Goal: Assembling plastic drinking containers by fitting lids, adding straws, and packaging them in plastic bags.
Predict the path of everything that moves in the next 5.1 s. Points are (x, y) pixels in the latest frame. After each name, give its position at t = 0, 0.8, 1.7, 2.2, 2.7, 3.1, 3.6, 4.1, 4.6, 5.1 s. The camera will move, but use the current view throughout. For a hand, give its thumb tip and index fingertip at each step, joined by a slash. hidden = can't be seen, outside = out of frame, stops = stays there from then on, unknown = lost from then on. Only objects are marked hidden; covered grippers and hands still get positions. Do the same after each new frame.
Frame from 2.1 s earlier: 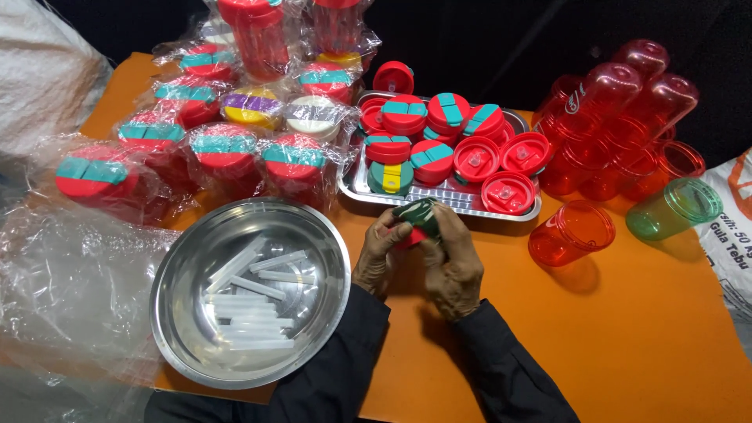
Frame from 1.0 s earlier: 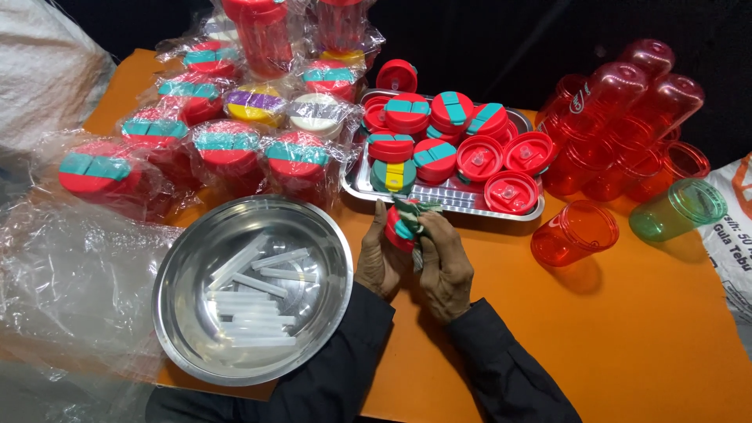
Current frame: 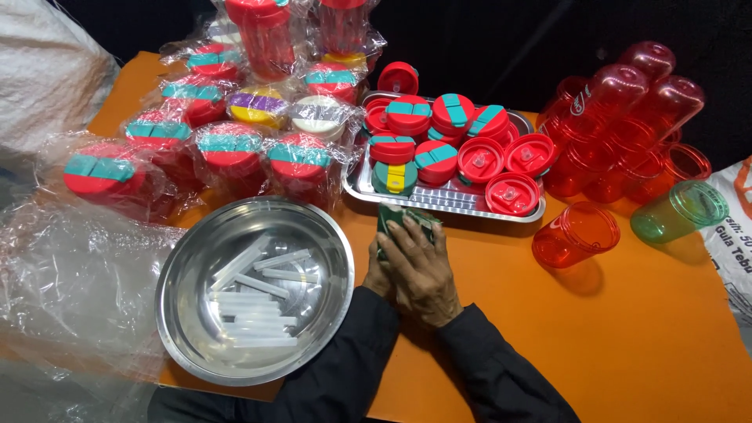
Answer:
red lid with teal flaps: hidden (403, 249) (415, 246) (424, 245) (432, 244) (466, 261) (465, 263) (444, 269) stops
green and white patterned cloth: (405, 223) (413, 241) (440, 239) (418, 217) (473, 274) (558, 313) (560, 321) stops
left hand: (379, 204)/(416, 215) (400, 210)/(429, 219) (398, 209)/(427, 223) (402, 200)/(428, 218) (424, 222)/(434, 218) (493, 275)/(474, 238) (496, 294)/(468, 236) (438, 291)/(435, 271) (287, 286)/(295, 265) (267, 269)/(276, 262)
right hand: (382, 259)/(375, 236) (419, 230)/(414, 213) (452, 221)/(436, 213) (399, 245)/(401, 221) (483, 248)/(475, 248) (577, 290)/(580, 287) (617, 305)/(608, 292) (495, 331)/(518, 292) (325, 265)/(311, 268) (298, 259)/(295, 256)

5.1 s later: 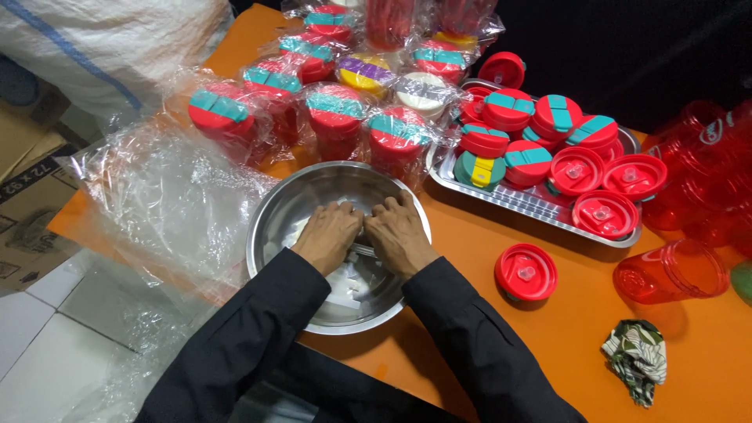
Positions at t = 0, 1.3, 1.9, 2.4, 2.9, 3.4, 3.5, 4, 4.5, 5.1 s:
red lid with teal flaps: (525, 273) (534, 273) (492, 260) (484, 256) stops
translucent white straw: hidden (567, 234) (536, 229) (511, 250) (504, 250) (495, 250) stops
left hand: (344, 231)/(352, 227) (551, 315)/(521, 238) (508, 280)/(497, 240) (485, 262)/(483, 253) (484, 263)/(484, 253) (485, 259)/(485, 252) (486, 257)/(486, 247) (485, 263)/(482, 253) (487, 260)/(483, 255) (485, 260)/(488, 255)
right hand: (373, 229)/(370, 225) (553, 244)/(552, 239) (522, 241)/(524, 232) (493, 253)/(494, 245) (492, 255)/(491, 248) (491, 256)/(494, 252) (488, 257)/(492, 250) (495, 256)/(494, 250) (493, 256)/(494, 255) (490, 256)/(497, 257)

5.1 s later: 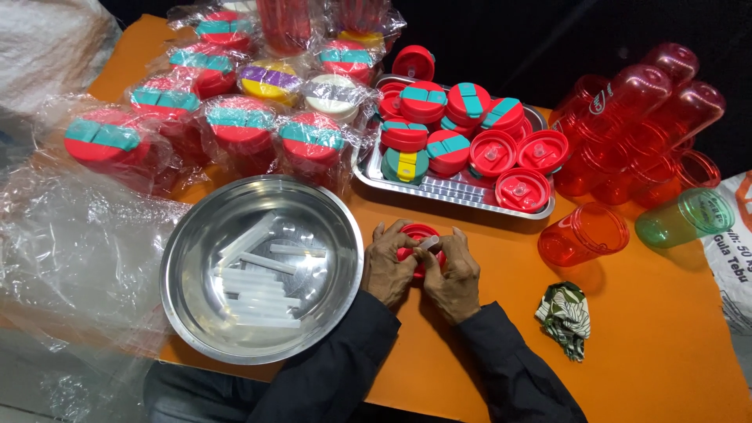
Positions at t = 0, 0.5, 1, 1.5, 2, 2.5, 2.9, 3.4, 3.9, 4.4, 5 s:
green and white patterned cloth: (564, 317) (564, 317) (564, 317) (564, 317) (564, 317) (564, 317) (556, 303) (466, 292) (457, 222) (479, 211) (446, 235)
translucent white straw: (428, 243) (428, 241) (427, 241) (428, 240) (427, 241) (425, 237) (427, 218) (431, 211) (437, 214) (444, 230) (442, 225)
left hand: (418, 252)/(420, 246) (420, 252)/(417, 245) (418, 252)/(417, 246) (419, 249)/(417, 247) (419, 260)/(417, 231) (441, 278)/(411, 223) (443, 262)/(411, 222) (412, 240)/(417, 228) (407, 229)/(410, 229) (400, 220)/(429, 237) (387, 210)/(416, 229)
right hand: (421, 247)/(427, 247) (423, 248)/(421, 240) (426, 245)/(425, 245) (422, 244)/(428, 247) (425, 245)/(426, 239) (515, 266)/(526, 291) (536, 308)/(572, 297) (482, 314)/(474, 292) (457, 243)/(450, 227) (482, 232)/(472, 210) (446, 243)/(446, 227)

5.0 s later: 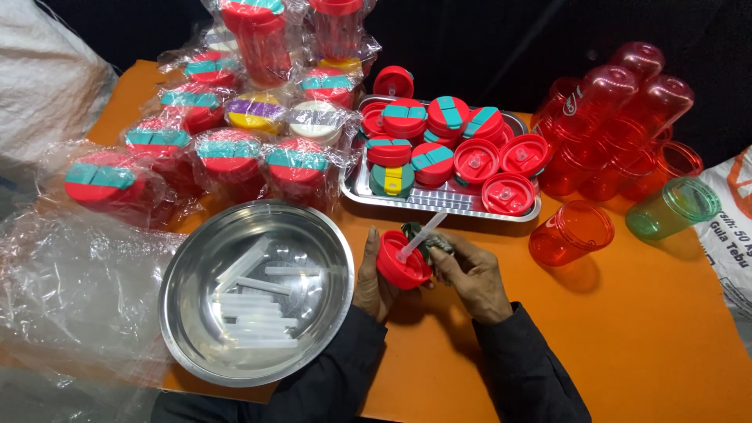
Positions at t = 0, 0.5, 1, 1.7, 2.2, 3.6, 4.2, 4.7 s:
red lid with teal flaps: (403, 260) (413, 254) (408, 251) (407, 253) (396, 243) (412, 260) (401, 250) (393, 245)
green and white patterned cloth: (430, 244) (450, 233) (437, 245) (463, 226) (415, 235) (459, 234) (430, 246) (414, 237)
translucent white straw: (422, 235) (433, 235) (432, 231) (425, 226) (439, 221) (434, 238) (428, 227) (430, 209)
left hand: (368, 226)/(398, 241) (408, 253)/(399, 232) (418, 257)/(397, 227) (380, 229)/(410, 240) (424, 259)/(388, 219) (386, 230)/(416, 245) (397, 241)/(401, 231) (394, 237)/(394, 233)
right hand: (429, 252)/(428, 236) (463, 230)/(454, 225) (445, 244)/(440, 240) (468, 241)/(474, 218) (430, 255)/(413, 241) (472, 231)/(464, 219) (441, 246)/(438, 238) (419, 262)/(416, 246)

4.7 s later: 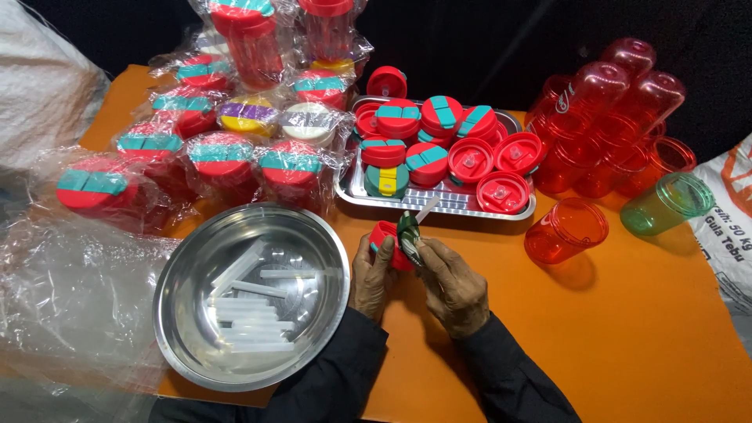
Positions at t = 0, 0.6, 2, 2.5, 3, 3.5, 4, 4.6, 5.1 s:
red lid with teal flaps: (390, 246) (397, 246) (397, 247) (397, 252) (391, 244) (431, 221) (431, 237) (426, 236) (417, 238)
green and white patterned cloth: (410, 239) (412, 233) (523, 266) stops
translucent white straw: (427, 209) (437, 217) (430, 233) (433, 240) (445, 243) hidden hidden hidden hidden
transparent red cup: (565, 231) (565, 231) (565, 231) (575, 232) (513, 234) (441, 266) (439, 270) (412, 265) (408, 267)
left hand: (391, 238)/(390, 233) (413, 249)/(391, 222) (400, 248)/(388, 229) (395, 252)/(387, 230) (421, 270)/(367, 211) (457, 254)/(408, 166) (449, 264)/(414, 194) (448, 268)/(407, 216) (444, 267)/(404, 219)
right hand: (416, 263)/(412, 248) (432, 243)/(421, 232) (545, 255)/(590, 267) (546, 226)/(620, 205) (477, 248)/(567, 205) (412, 254)/(464, 210) (419, 261)/(468, 204) (462, 274)/(457, 210) (398, 268)/(408, 200)

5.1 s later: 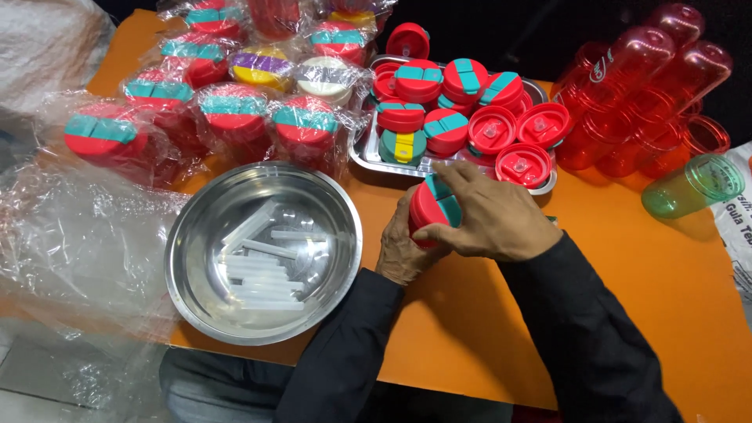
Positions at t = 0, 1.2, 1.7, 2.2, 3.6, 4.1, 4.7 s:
right hand: (417, 235)/(430, 165) (416, 221)/(446, 187) (442, 243)/(423, 182) (419, 215)/(463, 174) (453, 257)/(416, 181) (440, 259)/(426, 182) (441, 255)/(431, 175)

